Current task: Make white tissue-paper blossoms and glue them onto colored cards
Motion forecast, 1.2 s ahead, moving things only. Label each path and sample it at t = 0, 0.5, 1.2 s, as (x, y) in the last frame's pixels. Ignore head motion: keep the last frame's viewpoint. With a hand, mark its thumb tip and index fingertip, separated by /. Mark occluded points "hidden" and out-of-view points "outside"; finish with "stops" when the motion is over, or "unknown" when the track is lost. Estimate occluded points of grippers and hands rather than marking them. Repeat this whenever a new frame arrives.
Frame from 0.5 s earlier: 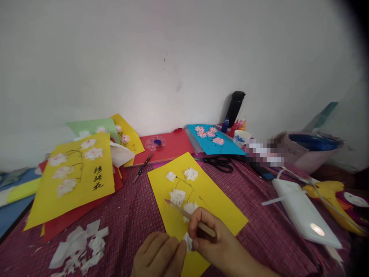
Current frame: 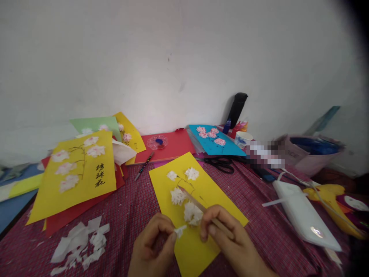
small white tissue-paper piece: (180, 231) (174, 223) (178, 221)
thin wooden stick: (205, 211) (209, 239) (215, 240)
left hand: (175, 234)/(175, 245) (171, 225)/(167, 237) (177, 226)/(173, 235)
right hand: (208, 228)/(206, 227) (225, 252)/(210, 244) (221, 248)/(207, 240)

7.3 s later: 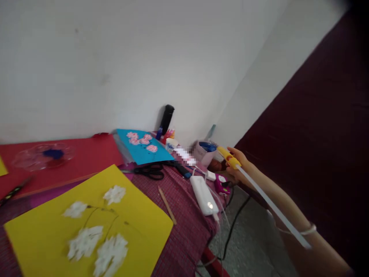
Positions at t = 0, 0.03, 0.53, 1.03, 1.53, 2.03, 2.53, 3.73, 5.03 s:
small white tissue-paper piece: hidden hidden hidden outside outside outside outside (111, 255) (113, 257)
thin wooden stick: (167, 205) (167, 205) (167, 205) (167, 205) (148, 207) (166, 195) (150, 239) (130, 217) (154, 208)
yellow hot glue gun: (229, 158) (232, 159) (219, 172) (215, 178) stops
right hand: (228, 169)/(228, 150) (232, 170)/(232, 150) (228, 179)/(219, 164) (217, 177)/(211, 170) (147, 207)/(142, 210) (169, 199)/(166, 196) (129, 264)/(128, 263) (116, 243)/(115, 250) (133, 220)/(133, 230)

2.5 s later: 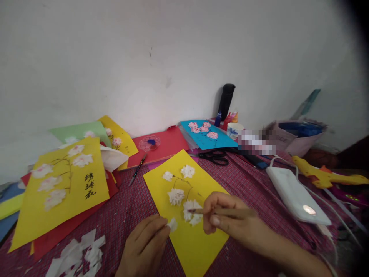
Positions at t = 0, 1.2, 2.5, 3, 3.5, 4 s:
small white tissue-paper piece: (172, 225) (194, 208) (196, 209) (194, 207) hidden hidden
thin wooden stick: (222, 212) (202, 189) (222, 188) (214, 205) (210, 212) hidden
left hand: (159, 237)/(169, 232) (188, 214)/(194, 211) (175, 235)/(184, 235) (175, 230)/(183, 232) (181, 222)/(188, 222) (191, 215)/(195, 218)
right hand: (211, 217)/(209, 217) (197, 201)/(197, 206) (207, 190)/(207, 198) (201, 199)/(201, 208) (197, 207)/(195, 211) (201, 206)/(196, 209)

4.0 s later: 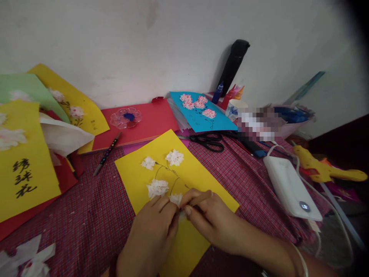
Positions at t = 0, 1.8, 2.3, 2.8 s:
thin wooden stick: hidden (242, 193) (256, 229) (223, 212)
yellow card with four white blossoms: (173, 191) hidden hidden (162, 198)
right hand: (187, 208)/(180, 212) (227, 196)/(218, 199) (245, 225)/(236, 220) (221, 209)/(204, 207)

